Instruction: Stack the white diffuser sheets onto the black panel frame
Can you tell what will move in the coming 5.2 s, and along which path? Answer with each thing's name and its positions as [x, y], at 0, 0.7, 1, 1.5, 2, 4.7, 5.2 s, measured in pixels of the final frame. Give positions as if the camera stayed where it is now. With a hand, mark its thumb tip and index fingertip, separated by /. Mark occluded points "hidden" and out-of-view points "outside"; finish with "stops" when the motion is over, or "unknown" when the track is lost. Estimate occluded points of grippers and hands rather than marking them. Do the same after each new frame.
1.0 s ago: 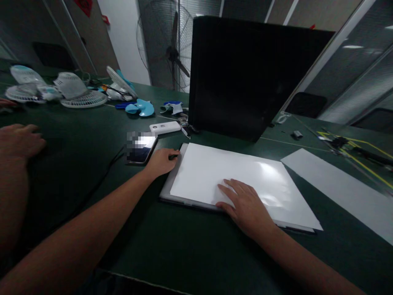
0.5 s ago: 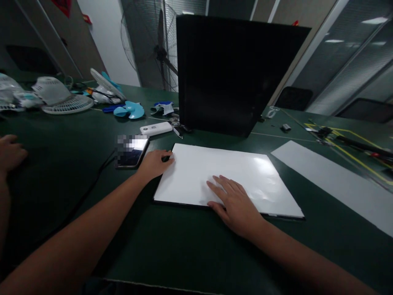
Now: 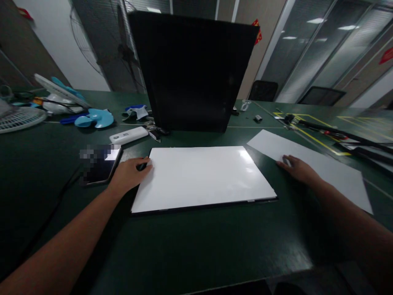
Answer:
black panel frame: [201, 176] [201, 176] [201, 176] [201, 176] [201, 176] [303, 202] [294, 196]
glossy white sheet: [201, 175] [201, 175] [201, 175] hidden hidden hidden [347, 174]
matte white diffuser sheet: [307, 164] [315, 170] [258, 169] [207, 174] [202, 175] [321, 198] [314, 167]
left hand: [151, 165]/[150, 161] [153, 165]/[152, 161] [154, 167]/[151, 160] [147, 164]/[150, 160] [151, 165]/[152, 161] [266, 196]/[270, 192] [262, 194]/[272, 188]
right hand: [279, 161]/[285, 156] [292, 156]/[294, 154] [251, 172]/[251, 159] [199, 202]/[196, 188] [192, 210]/[189, 191] unknown

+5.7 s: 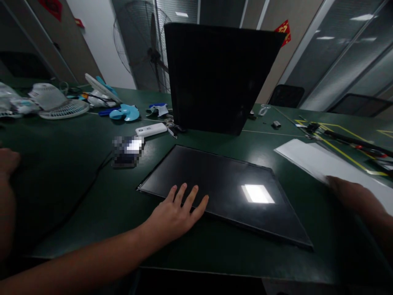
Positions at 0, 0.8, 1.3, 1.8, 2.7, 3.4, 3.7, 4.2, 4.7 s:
black panel frame: [220, 187] [218, 177] stops
glossy white sheet: [338, 168] [338, 168] [338, 168] [322, 166] [308, 165] [227, 174] [221, 173] stops
matte white diffuser sheet: [292, 177] [223, 171] [221, 175] [219, 175] [219, 175] [219, 175] [219, 175] hidden hidden
left hand: [193, 211]/[208, 200] [209, 206]/[216, 202] [205, 201]/[206, 200] [206, 205]/[205, 201] [203, 208]/[207, 192] [204, 203]/[212, 190] [200, 200]/[207, 184] [197, 201]/[202, 188] [196, 203]/[198, 193]

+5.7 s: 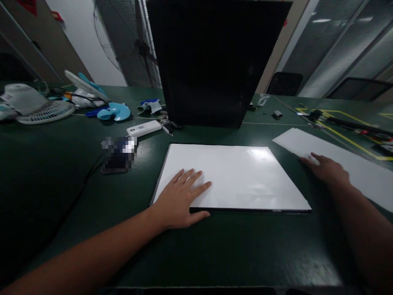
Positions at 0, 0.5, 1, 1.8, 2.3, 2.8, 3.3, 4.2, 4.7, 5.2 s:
matte white diffuser sheet: [338, 162] [344, 161] hidden [228, 178] [223, 176] stops
matte white diffuser sheet: hidden [354, 172] [354, 172] [354, 172] [354, 172] [354, 172] [354, 172] [354, 172] [354, 172] [331, 159]
left hand: [207, 215]/[211, 183] [207, 213]/[211, 184] [208, 215]/[212, 189] [211, 220]/[203, 216] [212, 220]/[203, 217] [212, 220]/[205, 216] [208, 207]/[203, 196] [206, 211]/[202, 182] stops
right hand: [302, 157]/[314, 154] [314, 158]/[317, 156] [321, 148]/[318, 134] [222, 201]/[209, 196] [218, 204]/[207, 198] [216, 207]/[204, 201] [215, 207]/[204, 202] [214, 208]/[203, 201] [243, 176]/[234, 162] [303, 160]/[314, 156]

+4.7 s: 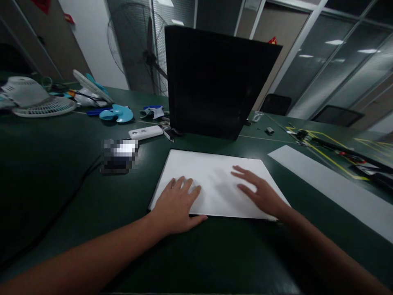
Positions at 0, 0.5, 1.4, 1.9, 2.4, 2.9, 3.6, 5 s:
matte white diffuser sheet: [330, 184] [315, 174] [275, 181] [251, 186] [241, 188] [238, 187] [230, 185] [229, 185]
left hand: [205, 217]/[199, 188] [206, 219]/[200, 187] [213, 227]/[210, 221] [208, 210]/[222, 207] [199, 207]/[203, 206] [193, 211]/[196, 207] [181, 173]/[168, 159] [203, 220]/[200, 188]
right hand: [240, 184]/[231, 171] [292, 173]/[300, 170] [243, 187]/[228, 176] [227, 205]/[216, 198] [224, 207]/[216, 201] [221, 213]/[215, 206] [267, 170]/[273, 170] [279, 173]/[270, 169]

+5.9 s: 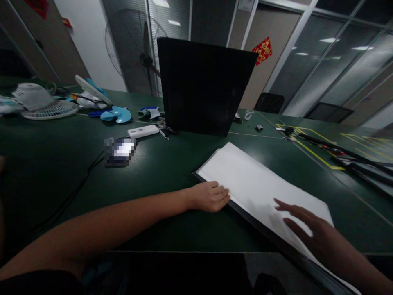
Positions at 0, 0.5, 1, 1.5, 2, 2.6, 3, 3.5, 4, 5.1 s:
black panel frame: [261, 199] [273, 197] [213, 185] [208, 170] [207, 170] [209, 169] [206, 167] stops
matte white diffuser sheet: hidden hidden hidden [295, 162] [295, 162] [295, 162] [288, 163] [292, 167] [245, 158] [207, 164]
matte white diffuser sheet: [267, 194] [292, 176] [301, 165] [260, 162] [207, 169] [210, 170] [207, 167] [207, 167] [207, 167] hidden
left hand: [225, 201]/[229, 198] [240, 187]/[250, 184] [184, 206]/[196, 195] [197, 206]/[188, 190] [193, 197]/[197, 180] [191, 193]/[194, 178] [189, 191]/[191, 174] [190, 190]/[189, 174] [186, 178]/[198, 169] [178, 182]/[180, 178]
right hand: [289, 223]/[277, 204] [271, 182]/[263, 174] [290, 171]/[288, 163] [243, 178]/[234, 172] [221, 173]/[216, 167] [250, 156]/[253, 157] [265, 158]/[273, 152] [266, 160]/[267, 159] [229, 165]/[226, 164] [242, 159]/[248, 157]

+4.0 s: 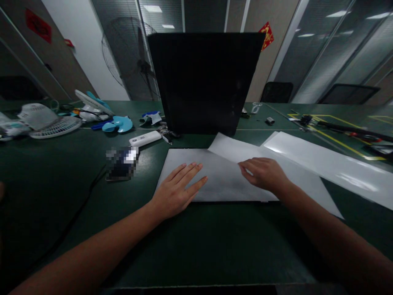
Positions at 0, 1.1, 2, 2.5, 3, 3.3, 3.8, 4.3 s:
glossy white sheet: [329, 164] [329, 164] [329, 164] [335, 170] [331, 173] [330, 172] [333, 173] [274, 165]
matte white diffuser sheet: [273, 170] [218, 173] stops
left hand: [195, 190]/[207, 179] [186, 196]/[187, 190] [201, 206]/[201, 179] [201, 206]/[200, 182] [199, 205]/[199, 183] [200, 204]/[199, 182] stops
right hand: [243, 170]/[239, 168] [256, 159]/[263, 156] [280, 155]/[290, 149] [284, 157]/[291, 156] [281, 155]/[293, 154] [278, 155]/[287, 153] [285, 151]/[293, 150] [231, 169]/[230, 155]

